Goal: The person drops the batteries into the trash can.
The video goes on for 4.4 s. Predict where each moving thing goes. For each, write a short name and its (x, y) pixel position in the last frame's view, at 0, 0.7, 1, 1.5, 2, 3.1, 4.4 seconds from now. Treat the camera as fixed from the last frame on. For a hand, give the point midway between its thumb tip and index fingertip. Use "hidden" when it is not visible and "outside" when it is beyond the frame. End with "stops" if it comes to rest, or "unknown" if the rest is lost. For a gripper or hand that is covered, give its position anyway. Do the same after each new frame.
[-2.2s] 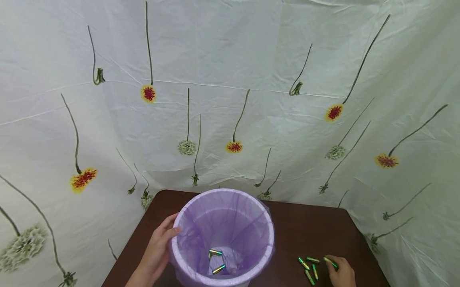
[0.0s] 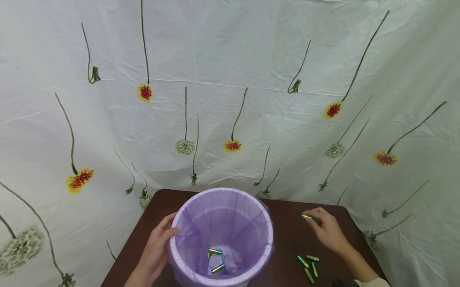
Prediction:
green and gold battery: (310, 218) (290, 204) (279, 197) (251, 195) (237, 194) (227, 263) (227, 263)
right hand: (294, 216) (273, 202) (263, 196) (235, 195) (222, 194) (230, 188) (262, 194)

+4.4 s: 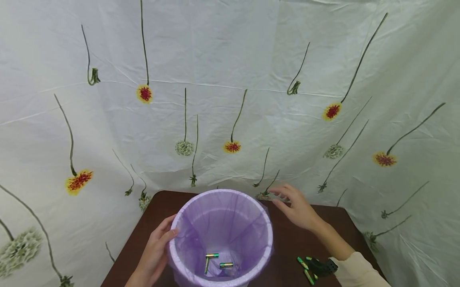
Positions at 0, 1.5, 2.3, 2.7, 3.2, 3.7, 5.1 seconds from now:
green and gold battery: (314, 269) (314, 269) (314, 269) (314, 269) (316, 272) (317, 269) (312, 235)
right hand: (261, 195) (297, 225) (302, 262) (304, 270) (306, 273) (309, 270) (304, 234)

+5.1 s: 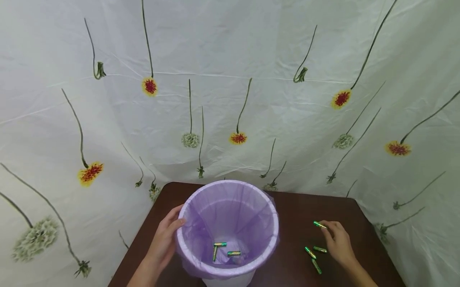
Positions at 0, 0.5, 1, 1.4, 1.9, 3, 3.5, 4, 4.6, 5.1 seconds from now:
green and gold battery: (320, 226) (310, 211) (301, 193) (287, 183) (260, 178) (242, 180) (233, 245) stops
right hand: (311, 225) (301, 210) (293, 194) (278, 182) (252, 178) (234, 177) (238, 176) (250, 178) (271, 183) (288, 200)

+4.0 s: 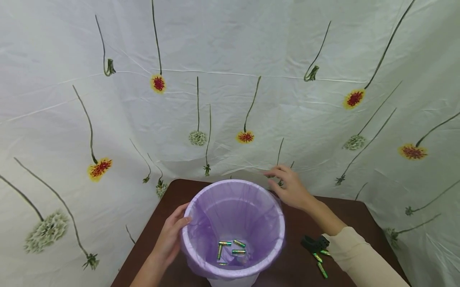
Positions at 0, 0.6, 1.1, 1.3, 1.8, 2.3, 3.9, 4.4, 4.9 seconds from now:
green and gold battery: (322, 269) (322, 269) (322, 269) (322, 269) (322, 269) (322, 269) (328, 268) (331, 258) (329, 244)
right hand: (257, 178) (278, 184) (295, 202) (302, 214) (313, 237) (312, 249) (317, 262) (319, 256) (316, 240)

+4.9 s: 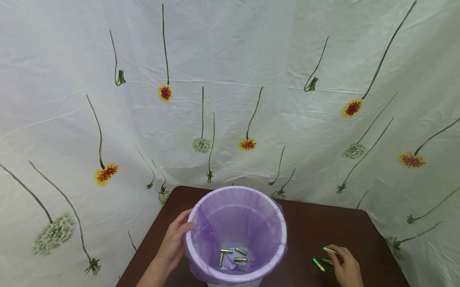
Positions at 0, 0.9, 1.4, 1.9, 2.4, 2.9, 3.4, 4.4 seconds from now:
green and gold battery: (331, 251) (323, 216) (312, 206) (300, 195) (272, 187) (254, 182) hidden hidden
right hand: (318, 248) (309, 214) (298, 205) (285, 195) (257, 189) (240, 183) (247, 180) (273, 188)

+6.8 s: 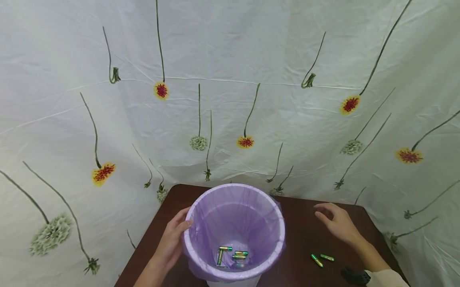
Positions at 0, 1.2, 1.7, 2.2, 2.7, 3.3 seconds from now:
right hand: (305, 209) (310, 244) (307, 255) (306, 259) (307, 260) (310, 255)

